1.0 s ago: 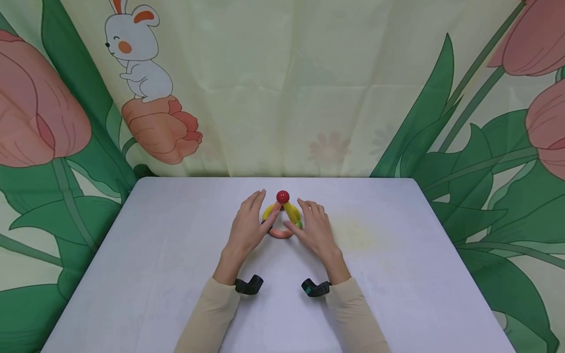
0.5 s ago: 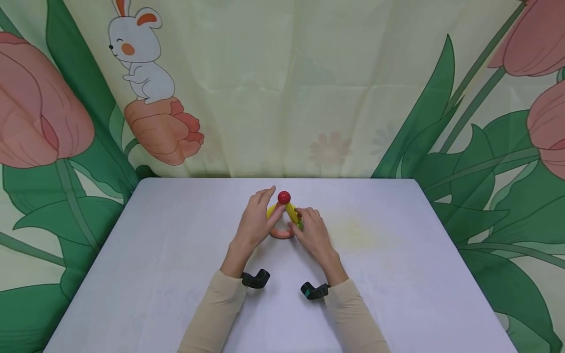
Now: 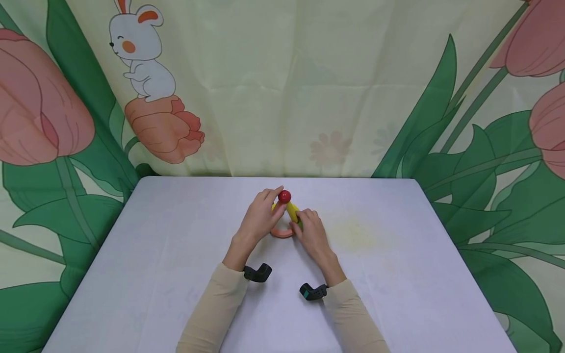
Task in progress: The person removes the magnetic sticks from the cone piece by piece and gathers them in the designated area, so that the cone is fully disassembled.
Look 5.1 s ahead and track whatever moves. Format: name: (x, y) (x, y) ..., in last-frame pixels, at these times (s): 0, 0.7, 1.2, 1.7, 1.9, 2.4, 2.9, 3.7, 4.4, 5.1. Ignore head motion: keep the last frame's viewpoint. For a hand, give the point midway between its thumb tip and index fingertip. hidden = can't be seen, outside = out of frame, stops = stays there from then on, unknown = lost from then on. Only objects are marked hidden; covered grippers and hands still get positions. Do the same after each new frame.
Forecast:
red magnetic ball: (284, 196) (285, 197) (285, 197) (285, 196) (285, 197) (282, 196) (281, 197) (280, 196) (280, 191) (257, 194)
left hand: (287, 198) (292, 195) (294, 197) (293, 198) (293, 198) (289, 197) (288, 197) (289, 197) (289, 194) (266, 194)

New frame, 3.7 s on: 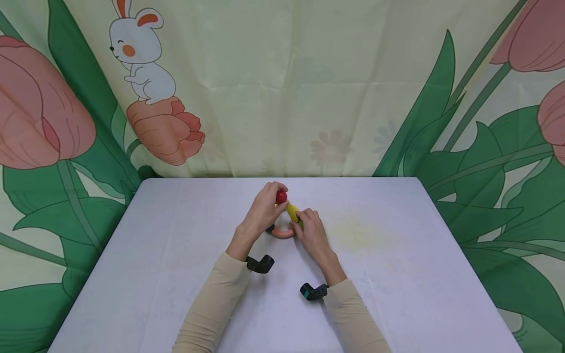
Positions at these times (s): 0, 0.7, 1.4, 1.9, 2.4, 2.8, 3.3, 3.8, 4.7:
red magnetic ball: (281, 196) (280, 192) (257, 195) (244, 202) (234, 209) (229, 212) stops
left hand: (289, 198) (289, 194) (266, 194) (250, 202) (238, 210) (233, 213) stops

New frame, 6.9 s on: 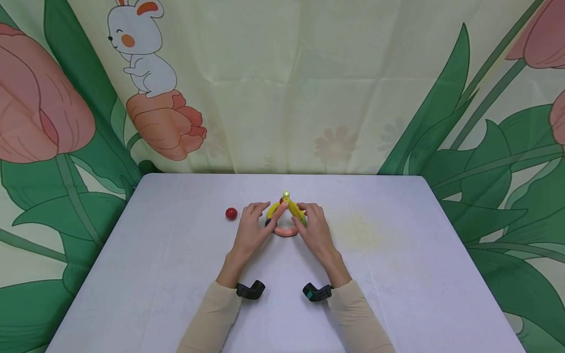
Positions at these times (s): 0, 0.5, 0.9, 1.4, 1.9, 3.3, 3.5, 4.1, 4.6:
straight yellow magnetic stick: (295, 211) (294, 210) (294, 209) (294, 210) (294, 212) (294, 212) (296, 214) (310, 225) (316, 236)
straight pink magnetic stick: (279, 211) (280, 211) (280, 211) (279, 211) (279, 212) (273, 214) (269, 217) (255, 229) (251, 237)
left hand: (277, 212) (282, 215) (281, 216) (281, 216) (282, 217) (279, 214) (275, 216) (256, 233) (250, 240)
right hand: (298, 213) (298, 212) (297, 214) (298, 216) (296, 215) (293, 212) (295, 213) (311, 227) (323, 239)

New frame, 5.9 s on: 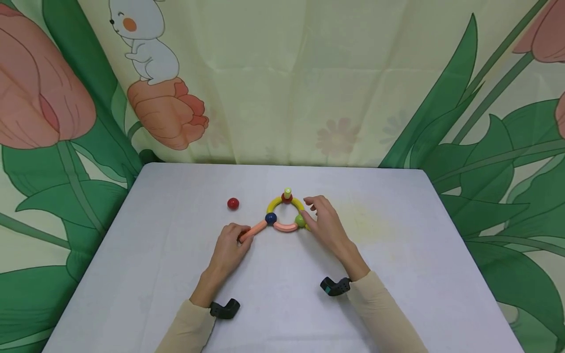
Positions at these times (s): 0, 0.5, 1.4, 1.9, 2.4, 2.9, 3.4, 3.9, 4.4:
straight light green magnetic stick: (288, 193) (288, 193) (287, 207) (287, 212) stops
left hand: (253, 235) (253, 235) (252, 235) (252, 234) (252, 234) (258, 230) (269, 218) (275, 217) (275, 217)
right hand: (306, 208) (290, 192) (289, 216) (289, 223) (289, 225) (298, 225) (307, 223) stops

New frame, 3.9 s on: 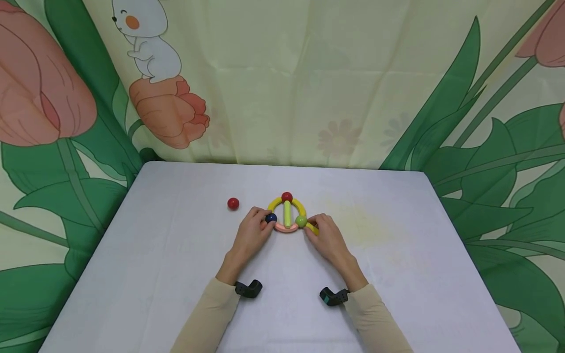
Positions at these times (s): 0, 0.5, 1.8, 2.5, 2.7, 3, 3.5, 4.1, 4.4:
straight yellow magnetic stick: (314, 229) (315, 230) (322, 232) (322, 226) (324, 221) (326, 209) (324, 202) (326, 189) (328, 186)
right hand: (310, 226) (310, 226) (320, 230) (323, 225) (325, 219) (329, 209) (329, 200) (331, 189) (332, 186)

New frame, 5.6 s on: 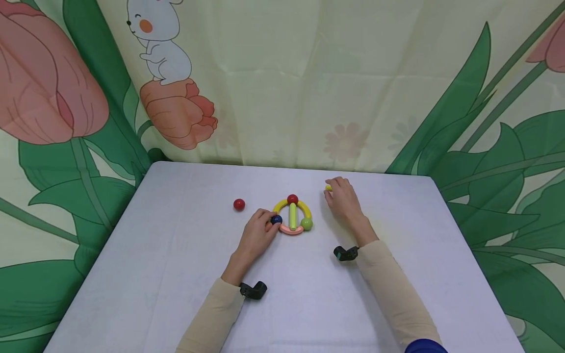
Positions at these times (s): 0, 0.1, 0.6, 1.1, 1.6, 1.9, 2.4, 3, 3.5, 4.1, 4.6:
straight pink magnetic stick: hidden hidden hidden hidden hidden hidden (286, 260) (306, 258) stops
right hand: (329, 187) (325, 189) (309, 200) (295, 213) (296, 215) (296, 216) (292, 217) (288, 223) (289, 226) stops

